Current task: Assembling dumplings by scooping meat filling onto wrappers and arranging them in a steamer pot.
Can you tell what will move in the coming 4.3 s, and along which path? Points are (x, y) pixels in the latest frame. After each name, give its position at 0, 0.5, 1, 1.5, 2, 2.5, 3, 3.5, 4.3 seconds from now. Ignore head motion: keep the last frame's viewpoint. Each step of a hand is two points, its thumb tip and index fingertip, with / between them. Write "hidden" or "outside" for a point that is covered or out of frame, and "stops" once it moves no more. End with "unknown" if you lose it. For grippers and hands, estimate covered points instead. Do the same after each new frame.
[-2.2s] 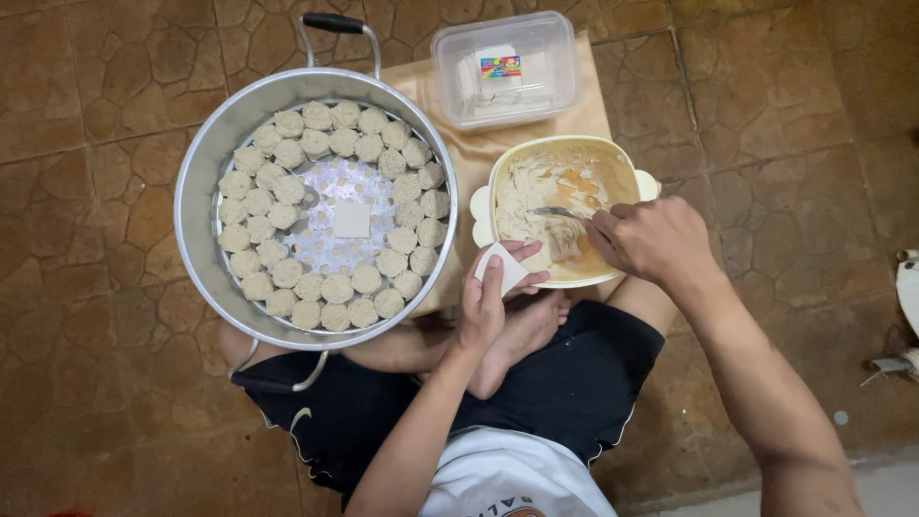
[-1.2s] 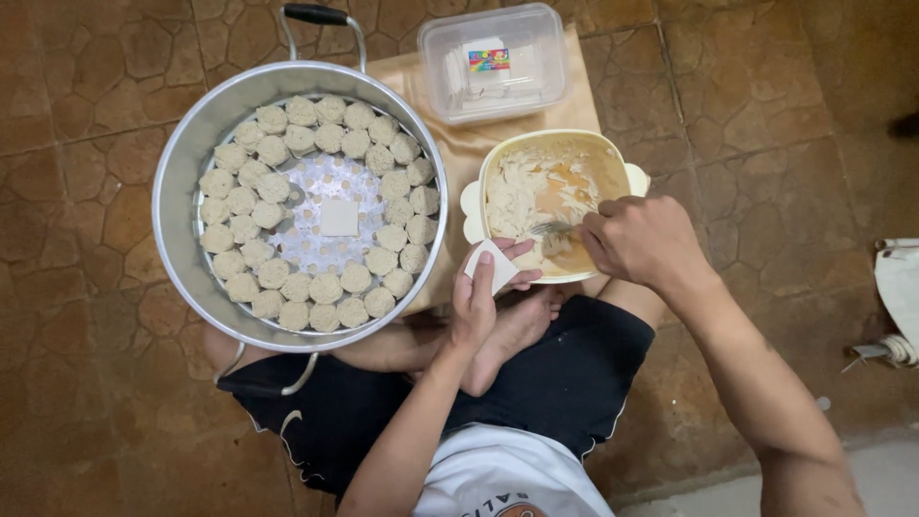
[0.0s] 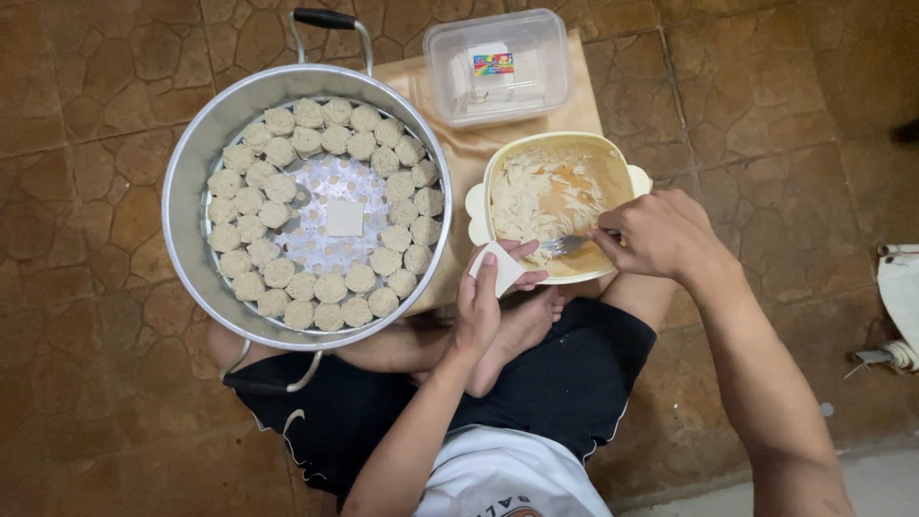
metal fork: (580, 240) (610, 242) (558, 265) (545, 268) (546, 277) (553, 278) (565, 281) (577, 272) (580, 271)
left hand: (485, 256)/(511, 240) (485, 258)/(516, 238) (496, 275)/(529, 243) (476, 273)/(512, 238) (474, 273)/(510, 242) (480, 274)/(515, 244) (481, 280)/(515, 252) (502, 283)/(525, 252) (509, 280)/(530, 248)
right hand: (602, 238)/(633, 239) (633, 241)/(637, 247) (595, 258)/(617, 284) (578, 275)/(575, 281) (577, 280)/(568, 275) (578, 281)/(579, 285) (607, 267)/(613, 257) (629, 259)/(608, 241) (614, 255)/(635, 264)

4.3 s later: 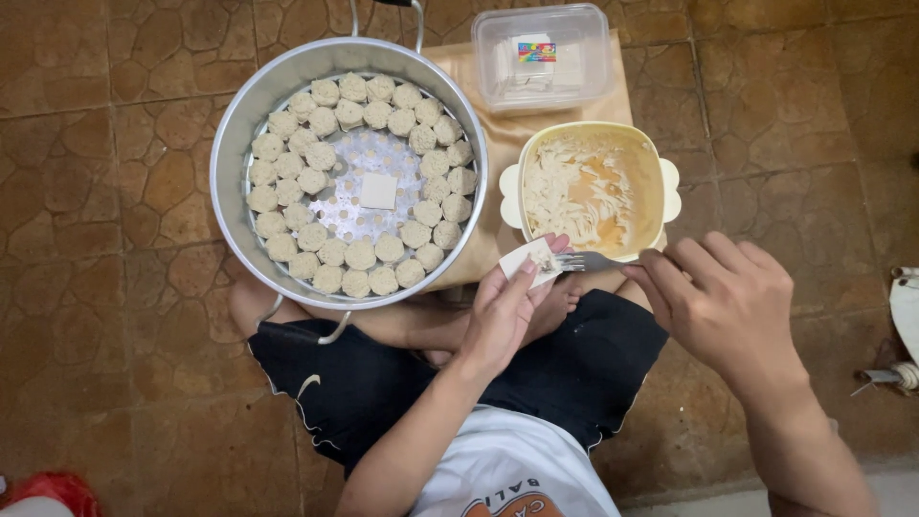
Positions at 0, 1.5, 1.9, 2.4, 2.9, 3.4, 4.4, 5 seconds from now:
metal fork: (603, 261) (590, 272) (591, 271) (588, 269) (591, 275) (592, 264) (588, 278) (587, 276)
left hand: (531, 268)/(553, 239) (517, 261)/(551, 254) (515, 262)/(546, 253) (516, 265)/(544, 249) (519, 264)/(556, 257) (512, 262)/(542, 248) (518, 262)/(551, 243) (514, 269)/(544, 248)
right hand: (638, 248)/(659, 257) (625, 284)/(621, 275) (637, 268)/(644, 280) (638, 261)/(645, 271) (637, 273)/(624, 257) (639, 264)/(645, 263) (611, 281)/(604, 276) (642, 281)/(634, 266)

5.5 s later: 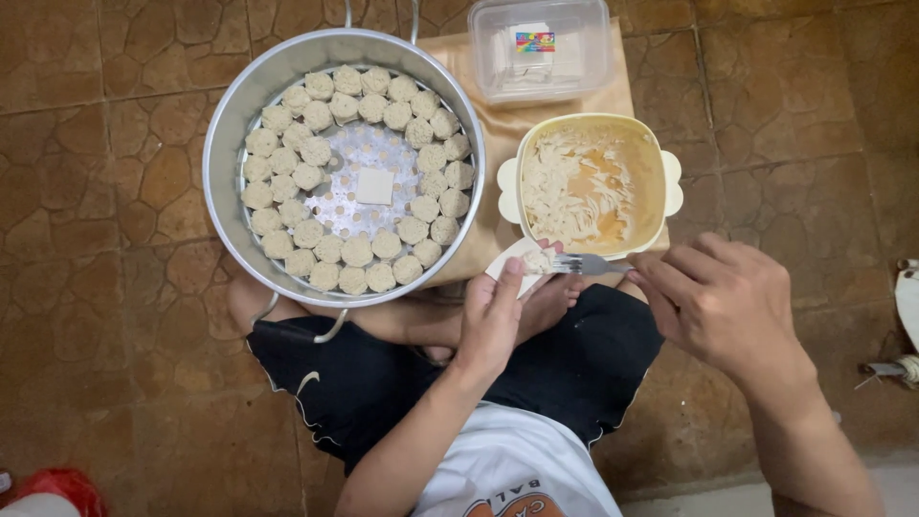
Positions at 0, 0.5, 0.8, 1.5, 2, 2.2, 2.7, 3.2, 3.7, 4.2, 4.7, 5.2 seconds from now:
metal fork: (600, 264) (599, 262) (592, 267) (581, 284) (582, 289) (582, 289) (591, 282) (593, 270) (590, 277) (586, 289) (590, 287) (591, 280)
left hand: (517, 265)/(546, 246) (524, 266)/(561, 251) (525, 268)/(556, 254) (514, 264)/(543, 232) (504, 260)/(538, 233) (504, 262)/(534, 236) (516, 274)/(549, 248) (524, 273)/(545, 261) (524, 272)/(549, 259) (530, 273)/(550, 267) (512, 264)/(541, 259) (519, 269)/(561, 253)
right hand: (645, 259)/(642, 255) (659, 277)/(641, 263) (626, 298)/(617, 261) (626, 286)/(625, 286) (623, 285)/(613, 287) (636, 315)/(619, 303) (652, 297)/(638, 278) (664, 292)/(638, 271) (634, 295)/(622, 263) (633, 288)/(623, 275) (639, 286)/(636, 283) (643, 283)/(640, 275)

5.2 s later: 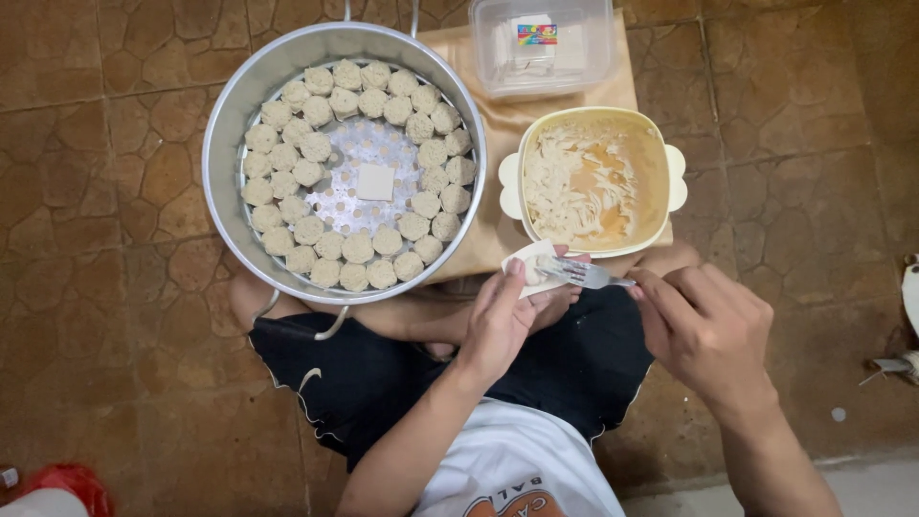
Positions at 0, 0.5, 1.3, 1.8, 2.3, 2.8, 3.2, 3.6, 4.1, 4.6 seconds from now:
metal fork: (593, 276) (600, 271) (615, 174) (608, 180) (607, 184) (605, 187) (603, 188) (600, 190) (610, 179) (574, 243)
square dumpling wrapper: (533, 267) (524, 265) (520, 237) (522, 236) (522, 238) (522, 240) stops
left hand: (520, 264)/(563, 247) (513, 261)/(549, 236) (509, 224)/(540, 212) (512, 221)/(545, 214) (510, 223)/(545, 216) (510, 224)/(545, 216) (509, 223)/(544, 217) (509, 224)/(544, 218) (506, 225)/(540, 216) (506, 234)/(541, 216)
right hand: (646, 278)/(643, 271) (656, 285)/(650, 280) (642, 173)/(657, 190) (640, 175)/(657, 191) (631, 186)/(646, 191) (629, 187)/(645, 193) (630, 188)/(644, 192) (628, 189)/(643, 195) (635, 183)/(643, 192) (611, 243)/(609, 250)

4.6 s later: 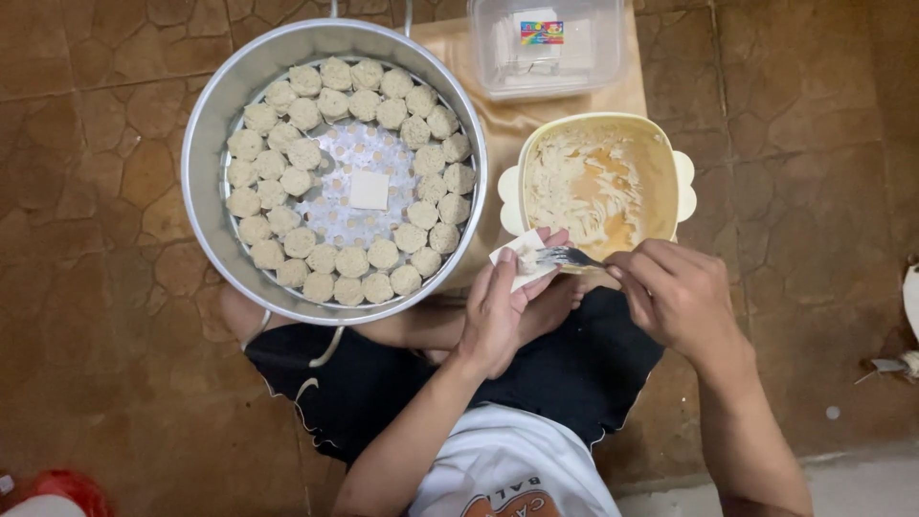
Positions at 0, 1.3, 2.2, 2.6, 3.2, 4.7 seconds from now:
metal fork: (579, 258) (569, 282) (579, 279) (573, 275) (581, 269) (573, 290)
square dumpling wrapper: (523, 260) (506, 271) stops
left hand: (510, 249)/(544, 228) (494, 266)/(534, 240) (488, 263)/(532, 233) (497, 271)/(541, 240) (489, 266)/(529, 237) (489, 262)/(519, 219)
right hand: (617, 262)/(613, 266) (633, 265)/(633, 273) (619, 283)/(619, 287) (608, 273)/(609, 278) (639, 272)/(641, 279) (617, 288)/(616, 288)

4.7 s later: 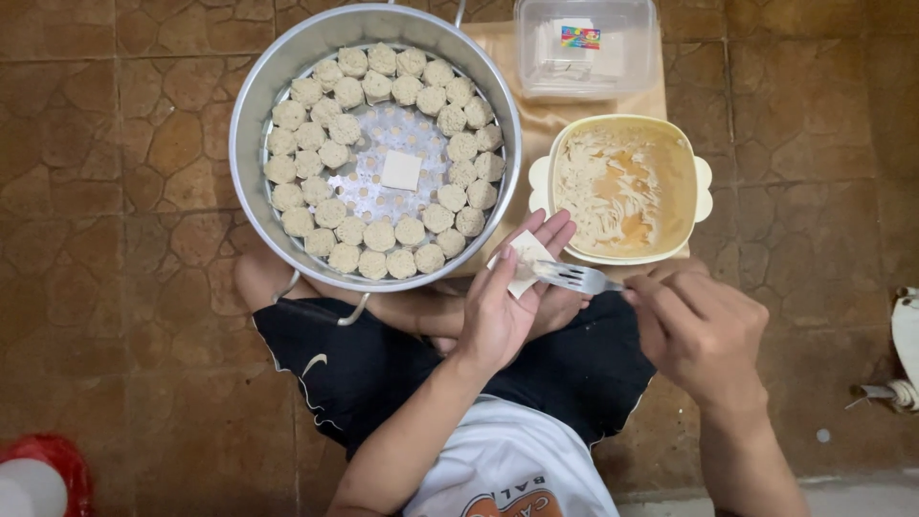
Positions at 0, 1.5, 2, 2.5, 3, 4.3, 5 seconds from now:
metal fork: (593, 281) (659, 195) (622, 175) (608, 185) stops
square dumpling wrapper: (523, 263) (531, 263) (537, 253) (538, 249) stops
left hand: (513, 249)/(542, 213) (529, 249)/(557, 230) (520, 227)/(558, 222) (524, 221)/(565, 221) stops
right hand: (636, 281)/(636, 279) (699, 201)/(706, 213) (650, 182)/(662, 197) (640, 206)/(647, 205) (631, 217)/(642, 208) (632, 203)/(642, 207) (629, 201)/(642, 207)

